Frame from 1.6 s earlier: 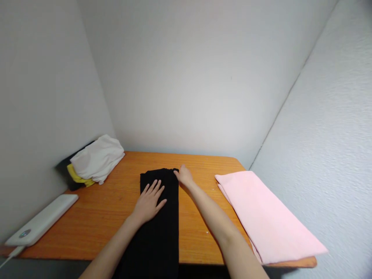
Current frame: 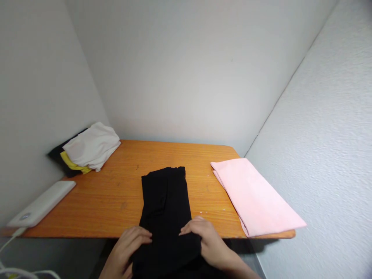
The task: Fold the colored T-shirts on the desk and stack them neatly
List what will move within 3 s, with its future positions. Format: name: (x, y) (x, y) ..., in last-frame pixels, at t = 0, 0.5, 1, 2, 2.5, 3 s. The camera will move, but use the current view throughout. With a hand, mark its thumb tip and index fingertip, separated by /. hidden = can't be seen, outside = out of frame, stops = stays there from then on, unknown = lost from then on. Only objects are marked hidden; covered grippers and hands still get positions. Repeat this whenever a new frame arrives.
black garment: (167, 213) (168, 199) (288, 190) (236, 182) stops
white T-shirt: (93, 146) (93, 146) (93, 146) (93, 146) (90, 143) (157, 182)
left hand: (139, 246)/(152, 235) (156, 195)/(147, 201) (240, 189)/(234, 189) (171, 178)/(169, 170) (105, 159)/(103, 162) (140, 198)/(141, 200)
right hand: (188, 232)/(181, 235) (183, 199)/(187, 195) (278, 188)/(285, 191) unknown

